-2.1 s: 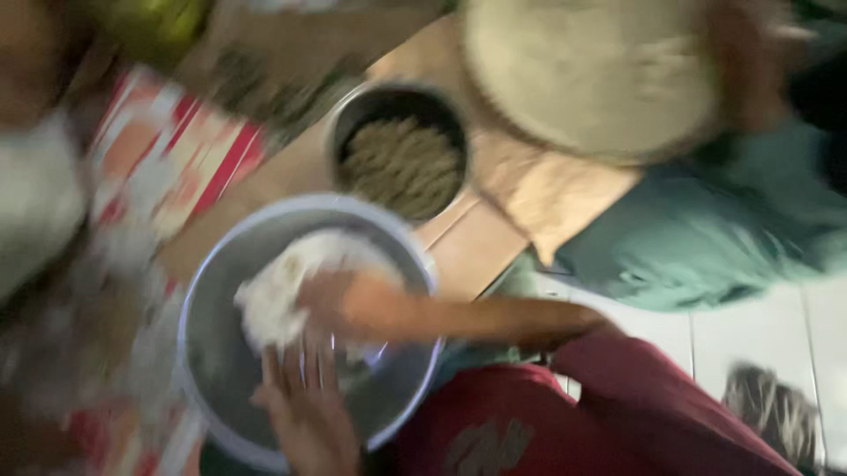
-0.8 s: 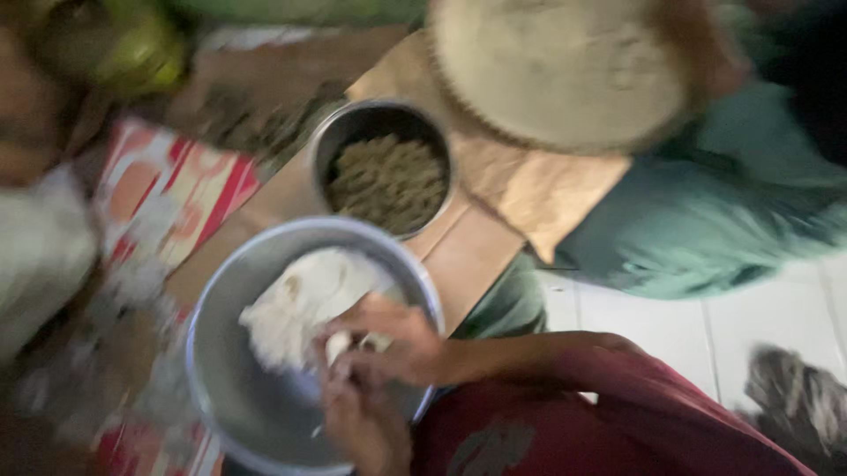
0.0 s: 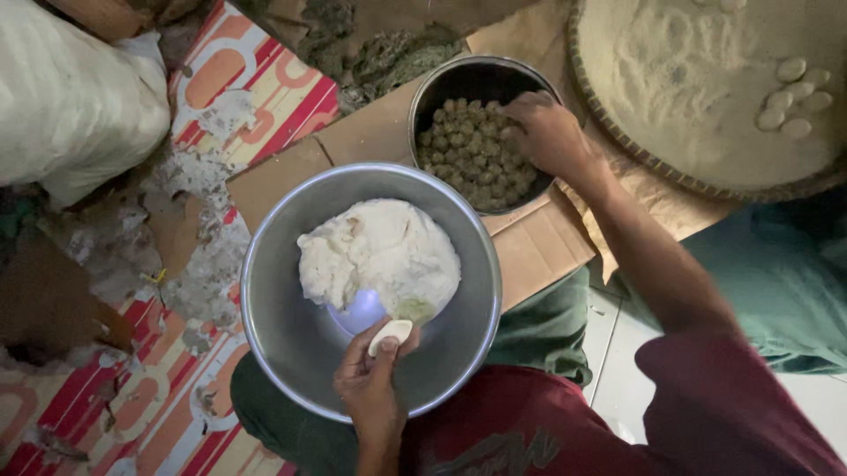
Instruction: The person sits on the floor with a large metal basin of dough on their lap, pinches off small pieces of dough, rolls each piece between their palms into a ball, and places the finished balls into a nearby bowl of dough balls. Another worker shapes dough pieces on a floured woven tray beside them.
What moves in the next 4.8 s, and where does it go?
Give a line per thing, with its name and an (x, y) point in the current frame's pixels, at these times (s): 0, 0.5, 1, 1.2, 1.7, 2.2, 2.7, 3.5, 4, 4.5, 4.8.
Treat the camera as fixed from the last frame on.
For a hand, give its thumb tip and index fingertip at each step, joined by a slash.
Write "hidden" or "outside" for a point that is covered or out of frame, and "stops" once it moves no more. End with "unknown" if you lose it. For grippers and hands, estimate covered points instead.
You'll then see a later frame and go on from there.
large metal basin: (371, 292) (371, 292) (371, 292) (371, 292) (371, 292) (371, 292) (371, 292) (371, 292) (388, 272) stops
large white dough mass: (381, 258) (381, 258) (381, 258) (381, 258) (381, 258) (381, 258) (381, 258) (381, 258) (384, 249) (403, 248) (372, 258)
small dough piece: (390, 336) (375, 336) (411, 293) (409, 288) (428, 352) (429, 362) (420, 362) hidden hidden hidden hidden
brown filling ball: hidden hidden (434, 273) (433, 294) (429, 353) (427, 357) (424, 361) hidden hidden hidden hidden
left hand: (389, 335)/(386, 317) (384, 340)/(374, 323) (402, 320)/(392, 292) (429, 307)/(412, 291) (450, 375)/(420, 319) (426, 381)/(425, 371) (395, 380)/(402, 346) (335, 362)/(310, 327) (283, 289)/(250, 263) (288, 297)/(261, 271) (283, 288)/(255, 266)
right hand: (496, 140)/(493, 116) (486, 138)/(477, 117) (452, 272)/(444, 253) (462, 279)/(442, 274) (441, 357)/(437, 351) (450, 382)/(448, 359) (442, 371)/(436, 344) (581, 196)/(641, 148) (370, 284)/(350, 254) (359, 314)/(345, 289) (403, 339)/(382, 326)

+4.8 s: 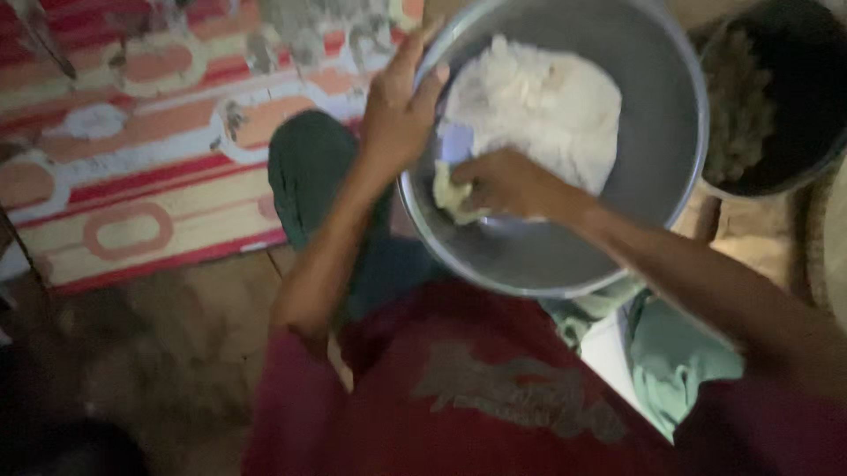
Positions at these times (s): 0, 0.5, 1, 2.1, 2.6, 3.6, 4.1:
large metal basin: (552, 139) (549, 144) (551, 148) (567, 156) stops
large white dough mass: (540, 111) (533, 122) (538, 121) (523, 118) (527, 117) (534, 121) (534, 121)
left hand: (444, 66)/(437, 17) (434, 68)/(424, 34) (442, 68)/(434, 25) (487, 71)/(488, 40) (499, 88)/(504, 61) (533, 120)/(543, 102) (509, 145)/(508, 112)
right hand: (482, 206)/(467, 180) (530, 185)/(510, 168) (525, 244)/(496, 232) (522, 155)/(525, 144) (505, 168)/(529, 120) (555, 186)/(608, 119) (531, 183)/(576, 118)

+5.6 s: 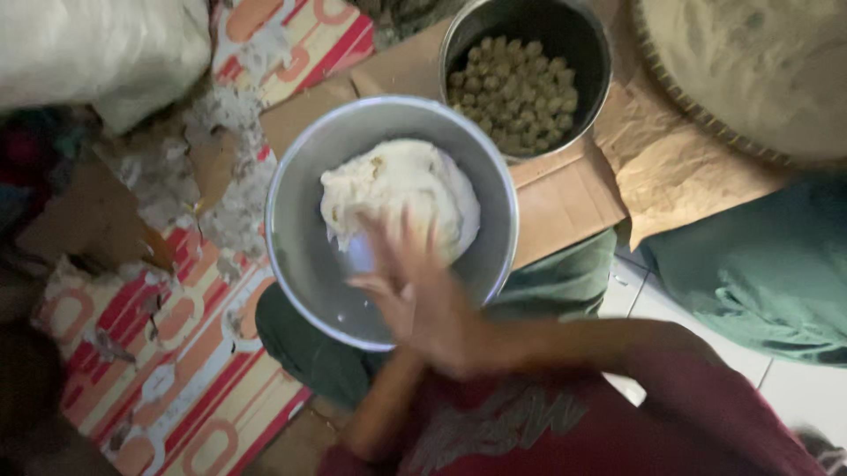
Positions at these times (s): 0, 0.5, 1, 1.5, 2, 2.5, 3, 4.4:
small dough piece: hidden (456, 238) (426, 241) (422, 244) (442, 197) (450, 254) (451, 287) hidden
brown filling ball: hidden hidden hidden hidden (461, 210) (455, 245) hidden hidden
left hand: (408, 268)/(393, 235) (405, 235)/(418, 201) (422, 249)/(424, 224) (424, 249)/(426, 235) (438, 237)/(419, 204) (467, 298)/(424, 242) (448, 313)/(445, 291) (329, 264)/(338, 230)
right hand: (394, 300)/(401, 209) (449, 250)/(450, 223) (502, 108)/(504, 72) (511, 74)/(514, 52) (481, 197)/(473, 177) (462, 286)/(464, 262) (463, 323)/(467, 302) (528, 198)/(548, 158)

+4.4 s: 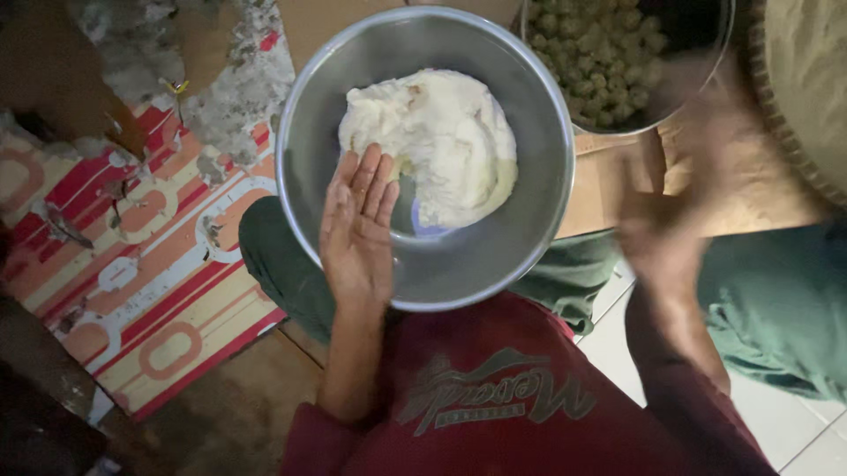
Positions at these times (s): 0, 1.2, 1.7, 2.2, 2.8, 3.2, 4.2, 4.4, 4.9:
small dough piece: hidden (474, 203) hidden hidden (429, 191) (440, 202) (486, 235) (480, 285) (485, 297)
brown filling ball: hidden hidden hidden hidden hidden hidden (492, 234) (479, 286) (485, 305)
left hand: (345, 193)/(356, 154) (455, 204)/(461, 191) (419, 225)/(435, 170) (400, 218)/(387, 146) (424, 200)/(428, 175) (444, 206)/(445, 187) (499, 278)/(478, 204) (478, 315)/(481, 249) (458, 317)/(452, 247)
right hand: (589, 173)/(627, 133) (474, 216)/(474, 188) (438, 239)/(445, 153) (424, 264)/(424, 212) (570, 19)/outside outside (495, 269)/(510, 245) (479, 311)/(520, 274) (504, 328)/(518, 281)

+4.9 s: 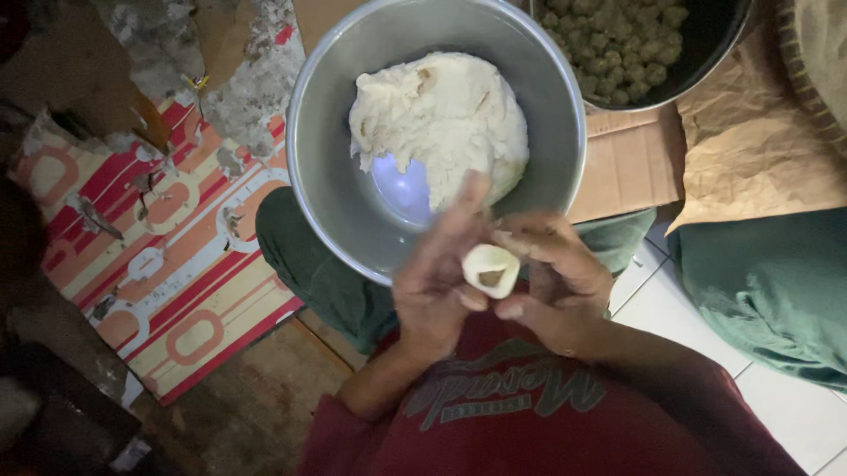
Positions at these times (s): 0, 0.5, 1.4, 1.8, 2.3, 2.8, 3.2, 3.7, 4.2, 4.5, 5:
small dough piece: (491, 270) (495, 248) hidden hidden hidden hidden hidden hidden hidden hidden hidden
small dough piece: hidden hidden hidden (469, 206) (449, 200) (457, 201) (464, 202) (446, 198) (463, 204) (491, 155) (511, 207)
brown filling ball: hidden hidden hidden hidden hidden hidden hidden hidden hidden (541, 150) (515, 199)
left hand: (464, 289)/(457, 219) (493, 266)/(489, 248) (391, 190)/(386, 161) (451, 197)/(462, 182) (433, 186)/(449, 180) (460, 246)/(462, 171) (435, 186)/(449, 145) (442, 204)/(445, 180) (469, 202)/(471, 186) (484, 192)/(477, 146) (514, 246)/(489, 182)
right hand: (512, 302)/(525, 252) (517, 276)/(530, 255) (490, 197)/(492, 166) (471, 218)/(461, 181) (491, 211)/(505, 143) (419, 233)/(452, 161) (456, 211)/(463, 180) (635, 48)/(643, 20) (647, 63)/(651, 40) (571, 147)/(577, 120) (515, 237)/(533, 214)

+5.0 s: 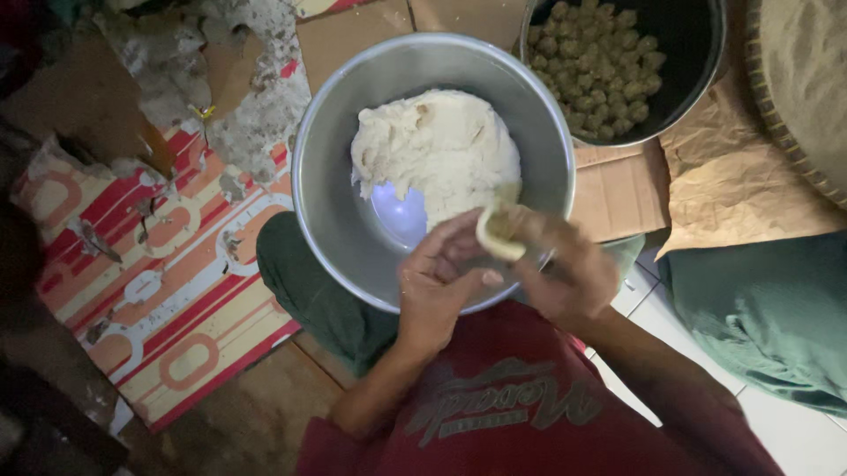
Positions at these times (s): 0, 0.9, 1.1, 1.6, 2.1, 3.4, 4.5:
small dough piece: (499, 231) (492, 268) (482, 269) (487, 251) hidden hidden hidden
brown filling ball: (503, 223) (494, 274) hidden hidden hidden hidden hidden
left hand: (502, 269)/(478, 208) (477, 286)/(480, 247) (480, 286)/(479, 254) (461, 261)/(473, 218) (382, 217)/(375, 183) (424, 250)/(430, 208) (456, 227)/(467, 207)
right hand: (503, 260)/(520, 238) (512, 304)/(528, 258) (484, 308)/(496, 280) (493, 269)/(517, 234) (477, 257)/(479, 216) (420, 248)/(424, 181) (585, 123)/(600, 89)

